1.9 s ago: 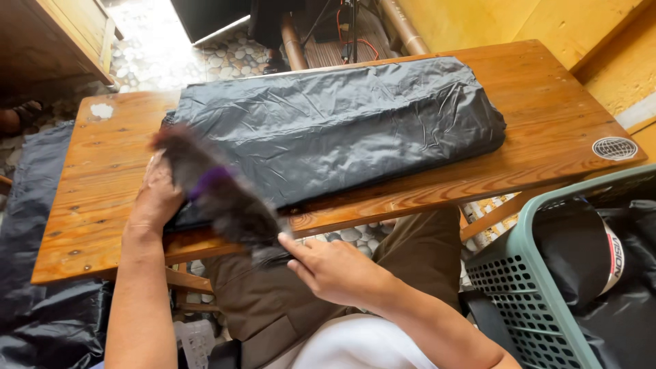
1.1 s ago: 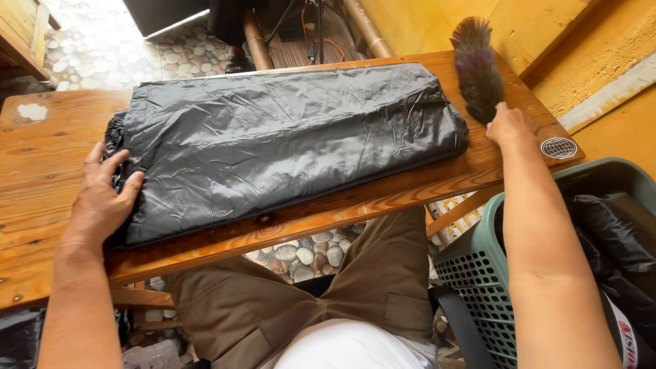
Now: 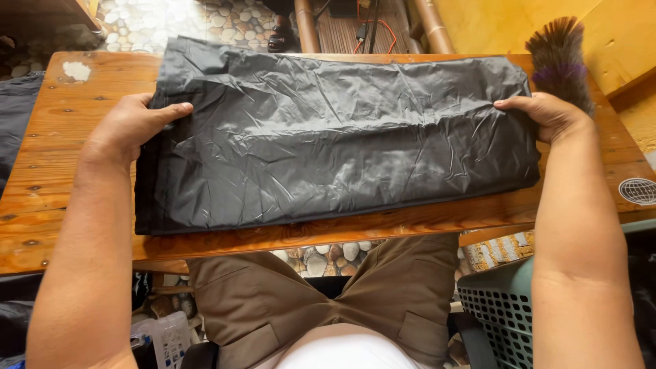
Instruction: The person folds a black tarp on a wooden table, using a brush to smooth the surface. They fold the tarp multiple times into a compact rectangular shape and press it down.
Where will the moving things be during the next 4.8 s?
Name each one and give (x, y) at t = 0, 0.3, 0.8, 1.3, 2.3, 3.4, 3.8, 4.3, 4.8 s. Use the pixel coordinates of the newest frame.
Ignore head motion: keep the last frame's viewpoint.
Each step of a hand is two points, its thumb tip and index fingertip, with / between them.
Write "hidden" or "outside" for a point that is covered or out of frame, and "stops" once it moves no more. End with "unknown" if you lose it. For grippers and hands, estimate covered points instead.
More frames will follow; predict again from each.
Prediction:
black tarp: (338, 141) (337, 142) (326, 66) (328, 149) (330, 152) (321, 166) (306, 168) (308, 148) (313, 127)
left hand: (192, 106)/(187, 107) (179, 106)/(180, 111) (116, 41)/(83, 4) (136, 192)/(164, 150) (241, 125)/(222, 101) (167, 162)/(183, 151) (110, 166)/(160, 163) (146, 209)/(128, 153) (162, 122)/(163, 123)
right hand: (495, 105)/(497, 107) (500, 103)/(500, 107) (552, 49)/(561, 30) (553, 130)/(519, 127) (432, 107)/(446, 92) (351, 222)/(324, 188) (353, 193)/(331, 178) (342, 119)/(350, 125) (356, 105)/(384, 79)

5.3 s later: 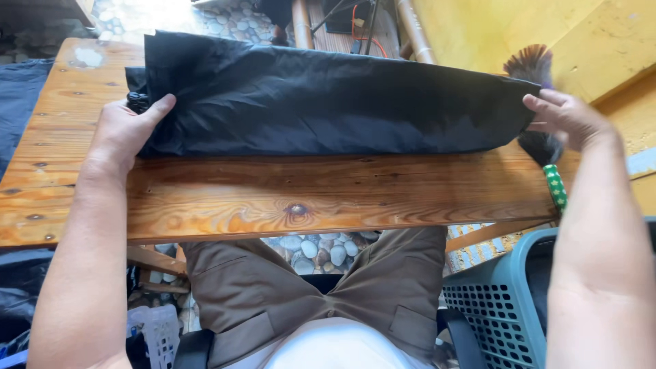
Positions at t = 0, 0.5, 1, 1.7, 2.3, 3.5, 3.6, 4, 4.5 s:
black tarp: (333, 105) (334, 120) (319, 124) (325, 122) (319, 127) (328, 131) (330, 130) (327, 131) (324, 130)
left hand: (173, 99)/(135, 119) (170, 106)/(158, 123) (239, 94)/(213, 55) (282, 118)/(263, 95) (283, 119)/(261, 95) (212, 114)/(186, 96) stops
right hand: (526, 99)/(536, 93) (480, 100)/(485, 98) (464, 101)/(481, 115) (313, 131)/(316, 102) (420, 104)/(439, 92) (428, 107)/(434, 99) (430, 106)/(435, 98) (437, 109)/(442, 96) (449, 102)/(444, 94)

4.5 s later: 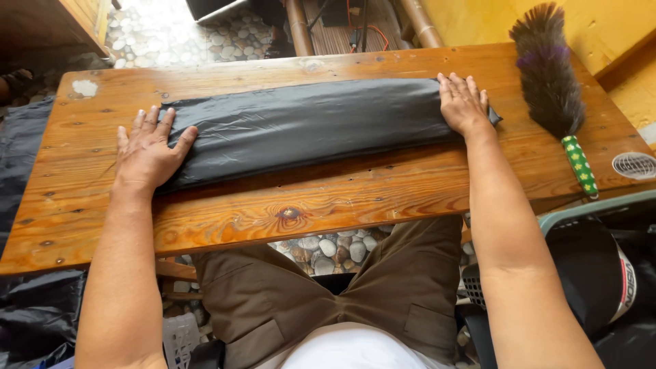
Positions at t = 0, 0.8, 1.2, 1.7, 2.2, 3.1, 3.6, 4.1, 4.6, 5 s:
black tarp: (313, 128) (311, 124) (311, 124) (311, 124) (311, 124) (311, 124) (311, 124) (311, 124) (327, 120) (339, 117)
left hand: (195, 130)/(172, 111) (193, 127)/(172, 112) (193, 128)/(173, 113) (193, 129)/(173, 114) (212, 130)/(180, 82) (217, 136)/(195, 117) (195, 139)/(196, 125) (122, 157)/(84, 149) (134, 155)/(127, 169) (181, 142)/(128, 142)
right hand: (443, 82)/(440, 74) (345, 87)/(352, 63) (326, 112)/(336, 91) (255, 116)/(264, 90) (257, 131)/(263, 105) (245, 116)/(259, 97) (188, 132)/(198, 112) (182, 136)/(193, 114) (185, 131)/(195, 112) (186, 130)/(194, 112)

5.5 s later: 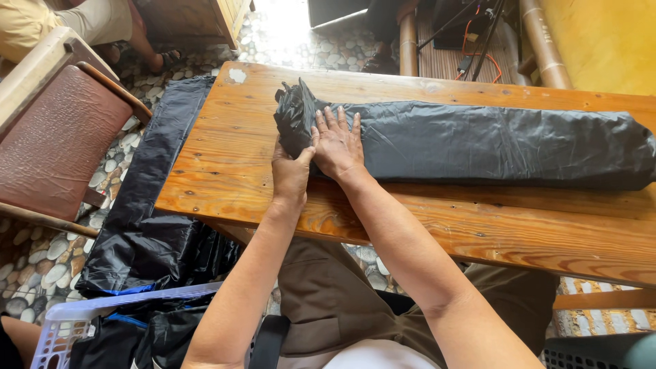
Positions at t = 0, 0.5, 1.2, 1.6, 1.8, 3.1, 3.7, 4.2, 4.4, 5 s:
black tarp: (456, 144) (462, 145) (480, 143) (480, 145) (484, 145) (470, 142) (474, 143) (481, 144) (480, 142) (487, 143)
left hand: (319, 140)/(298, 121) (313, 155)/(307, 135) (320, 169)/(335, 135) (331, 183)/(342, 138) (337, 129)/(336, 105) (323, 132)/(310, 115) (354, 148)/(331, 141) (375, 141)/(355, 132) (375, 147)/(361, 139) (369, 152)/(355, 129)
right hand: (311, 129)/(318, 114) (314, 134)/(317, 115) (353, 81)/(359, 82) (348, 110)/(358, 98) (350, 112)/(355, 100) (334, 112)/(340, 100) (345, 113)/(350, 96) (358, 107)/(362, 90) (370, 110)/(371, 89) (390, 104)/(383, 82)

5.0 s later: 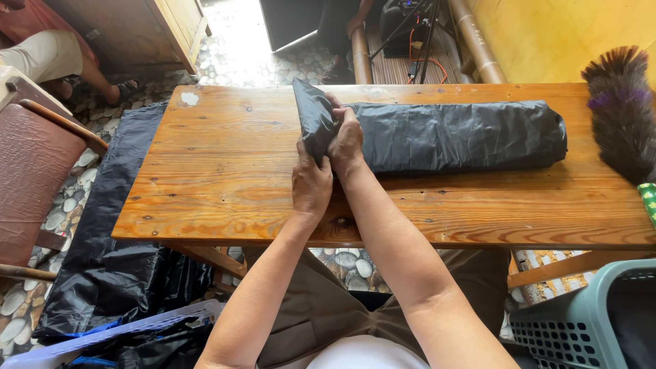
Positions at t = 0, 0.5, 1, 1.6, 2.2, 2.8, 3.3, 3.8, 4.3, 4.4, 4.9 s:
black tarp: (433, 137) (433, 137) (432, 135) (429, 135) (432, 135) (437, 139) (431, 142) (429, 150) (428, 148) (428, 150) (422, 151)
left hand: (322, 156)/(306, 136) (327, 162)/(310, 127) (338, 169)/(336, 135) (338, 167)/(346, 142) (324, 180)/(335, 147) (371, 123)/(365, 113) (373, 140)/(359, 122) (369, 148)/(356, 131) (372, 149)/(367, 120) (372, 150)/(372, 128) (384, 157)/(371, 130)
right hand: (336, 110)/(329, 91) (349, 94)/(342, 99) (349, 114)/(349, 113) (361, 126)/(356, 101) (361, 130)/(358, 110) (359, 128)/(357, 111) (401, 133)/(413, 113) (401, 140)/(410, 125) (380, 152)/(381, 130) (380, 153)/(380, 132) (441, 134)/(468, 116)

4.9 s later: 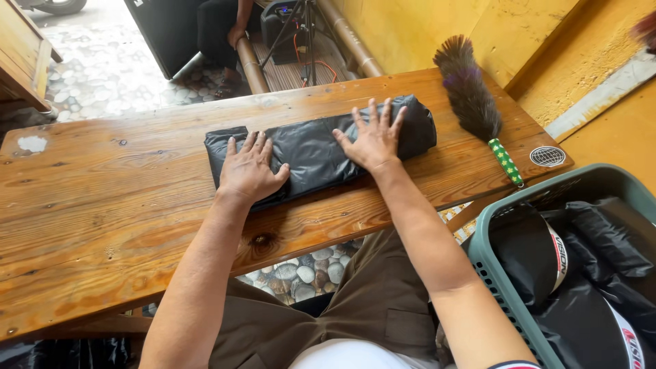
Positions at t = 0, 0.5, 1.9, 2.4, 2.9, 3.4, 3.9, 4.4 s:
black tarp: (323, 152) (320, 152) (320, 154) (321, 150) (322, 144) (332, 136) (267, 147) (262, 146)
left hand: (288, 166)/(270, 141) (298, 162)/(278, 140) (300, 164)/(277, 141) (300, 161)/(277, 139) (298, 160)/(276, 139) (296, 159)/(275, 139) (297, 172)/(275, 137) (296, 183)/(256, 146)
right hand: (335, 133)/(355, 112) (349, 127)/(356, 114) (374, 118)/(384, 91) (398, 163)/(393, 171) (361, 144)/(368, 142) (348, 144)/(370, 142) (297, 172)/(282, 114) (301, 163)/(274, 127)

